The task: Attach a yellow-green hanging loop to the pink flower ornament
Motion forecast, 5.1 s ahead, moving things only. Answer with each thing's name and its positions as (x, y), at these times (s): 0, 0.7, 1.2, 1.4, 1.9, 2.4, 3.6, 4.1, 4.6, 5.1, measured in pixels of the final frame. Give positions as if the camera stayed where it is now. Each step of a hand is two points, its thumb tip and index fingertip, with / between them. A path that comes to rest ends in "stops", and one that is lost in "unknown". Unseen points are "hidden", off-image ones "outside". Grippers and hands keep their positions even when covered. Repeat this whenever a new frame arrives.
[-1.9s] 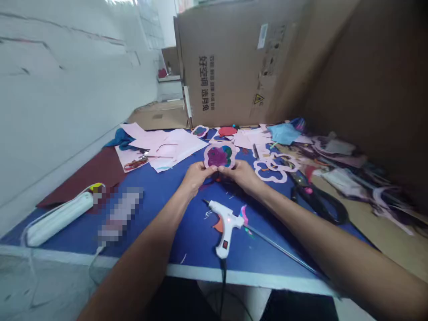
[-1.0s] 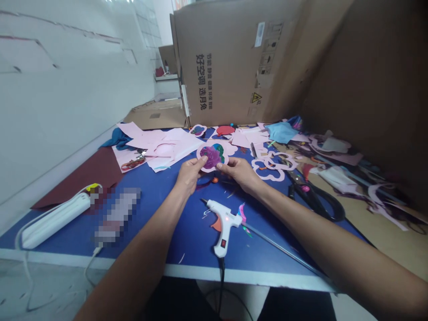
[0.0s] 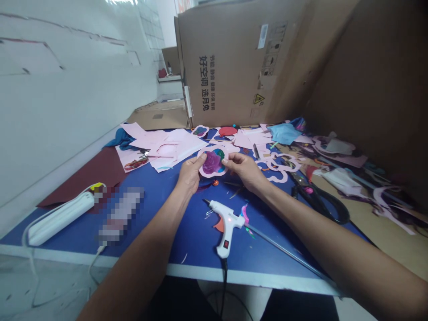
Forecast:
pink flower ornament with tassel: (213, 162) (216, 159) (216, 159) (216, 159) (216, 162) (212, 166) (217, 168) stops
left hand: (209, 154)/(210, 157) (220, 162)/(216, 163) (224, 171)/(220, 168) (224, 171)/(220, 169) (213, 156)/(212, 160) (208, 153)/(209, 159) (213, 155)/(213, 160) (215, 157)/(212, 161) stops
right hand: (221, 160)/(225, 165) (223, 158)/(229, 164) (224, 157)/(229, 163) (224, 156)/(229, 164) (222, 159)/(228, 165) (226, 157)/(228, 161) (278, 137)/(278, 137) (263, 149)/(268, 154) (272, 149)/(269, 149) (266, 153)/(266, 156)

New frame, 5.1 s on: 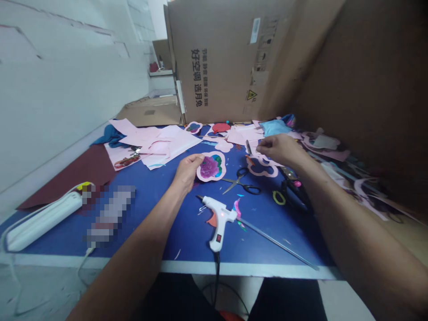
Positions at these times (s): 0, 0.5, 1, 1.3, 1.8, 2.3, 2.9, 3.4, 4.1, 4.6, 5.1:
yellow-green hanging loop: (279, 198) (278, 197) (275, 198) (255, 177) (227, 164) (224, 161) (225, 162) (224, 164) (229, 158) (236, 158) (237, 157)
left hand: (207, 155)/(206, 159) (210, 158)/(207, 158) (209, 161)/(206, 158) (207, 161)/(206, 155) (222, 163)/(222, 166) (220, 162)/(221, 166) (223, 164)/(223, 170) (225, 168)/(222, 175) (213, 156)/(214, 161) (204, 163)/(202, 163) (211, 160)/(206, 159)
right hand: (257, 150)/(258, 153) (283, 195)/(280, 196) (280, 200)/(282, 206) (265, 179)/(269, 182) (229, 164)/(233, 167) (222, 166)/(228, 172) (221, 165)/(228, 173) (226, 159)/(230, 164) (232, 153)/(237, 159) (237, 155)/(243, 160) (239, 154)/(244, 159)

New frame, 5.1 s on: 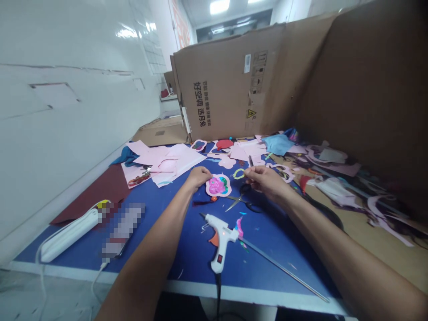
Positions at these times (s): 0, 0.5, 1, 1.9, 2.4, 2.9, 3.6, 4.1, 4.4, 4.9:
pink flower ornament with tassel: (218, 185) (217, 155) (220, 148) (234, 156) (236, 156) (231, 150) stops
yellow-green hanging loop: (239, 174) (250, 157) (252, 125) (241, 138) (241, 136) (233, 129) stops
left hand: (215, 177)/(210, 176) (211, 146)/(206, 146) (222, 135)/(219, 136) (236, 141)/(230, 142) (237, 140)/(231, 139) (228, 135)/(224, 135) (235, 137)/(231, 134) (235, 137)/(233, 138) (236, 137)/(232, 140) (235, 139)/(234, 141)
right hand: (240, 172)/(246, 175) (251, 152)/(258, 158) (254, 118)/(262, 125) (242, 133)/(248, 139) (242, 132)/(248, 136) (235, 129)/(238, 138) (231, 133)/(240, 142) (230, 134)/(238, 143) (231, 132)/(236, 144) (233, 127)/(235, 136)

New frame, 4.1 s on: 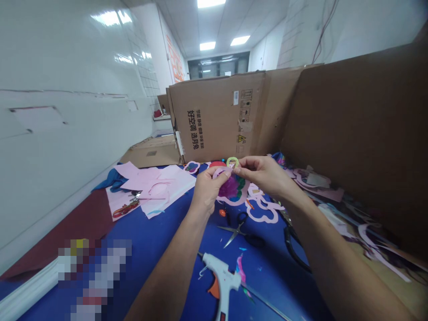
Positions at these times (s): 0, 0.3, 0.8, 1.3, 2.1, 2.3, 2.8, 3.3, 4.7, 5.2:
pink flower ornament with tassel: (231, 187) (231, 188) (231, 189) (233, 189) (232, 187) (231, 186) (212, 179) (216, 180) (214, 173) (202, 169)
yellow-green hanging loop: (233, 163) (231, 164) (232, 165) (233, 165) (233, 164) (234, 163) (232, 166) (226, 174) (224, 177) (228, 173)
left hand: (234, 172)/(231, 170) (234, 171)/(230, 172) (234, 173)/(232, 173) (236, 174)/(233, 175) (234, 173)/(232, 174) (233, 172)/(230, 173) (212, 168)/(210, 168) (216, 169)/(216, 171) (206, 163)/(206, 165) (196, 164)/(195, 167)
right hand: (229, 170)/(236, 176) (230, 168)/(234, 177) (232, 164)/(233, 169) (232, 165)/(236, 170) (232, 164)/(236, 169) (234, 162)/(238, 168) (232, 165)/(235, 169) (227, 171)/(230, 174) (224, 177)/(227, 180) (226, 171)/(231, 175)

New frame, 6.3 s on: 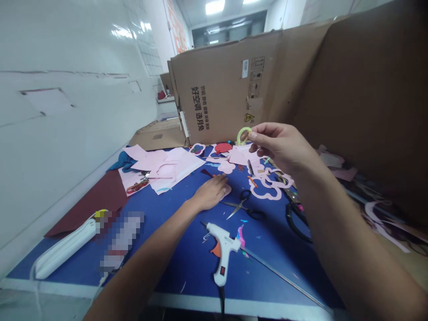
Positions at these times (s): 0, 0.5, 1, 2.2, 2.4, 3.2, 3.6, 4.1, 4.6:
pink flower ornament with tassel: (221, 187) (218, 188) (217, 190) (205, 193) stops
yellow-green hanging loop: (245, 136) (241, 139) (241, 143) (237, 178) (232, 180) (231, 185) (229, 186) stops
left hand: (227, 189)/(228, 181) (226, 191)/(226, 181) (223, 196)/(225, 183) (235, 187)/(231, 179) (235, 185)/(231, 188) (229, 185)/(226, 184) (228, 185)/(225, 187) stops
right hand: (245, 134)/(247, 138) (240, 137)/(244, 142) (241, 142)/(244, 147) (239, 177)/(241, 181) (234, 180)/(235, 184) (229, 183)/(235, 187) (225, 189)/(233, 191) stops

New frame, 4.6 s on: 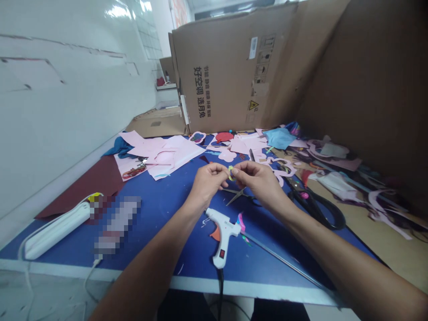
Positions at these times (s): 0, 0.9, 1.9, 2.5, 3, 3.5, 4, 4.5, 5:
left hand: (231, 172)/(229, 174) (230, 170)/(229, 172) (232, 172)/(232, 175) (240, 180)/(236, 172) (236, 172)/(236, 178) (233, 169)/(233, 178) (231, 170)/(235, 174) (236, 170)/(236, 181) (233, 170)/(238, 177)
right hand: (229, 169)/(233, 175) (227, 172)/(232, 174) (230, 173)/(236, 174) (232, 167)/(235, 173) (232, 167)/(236, 173) (239, 162)/(238, 169) (232, 170)/(236, 172) stops

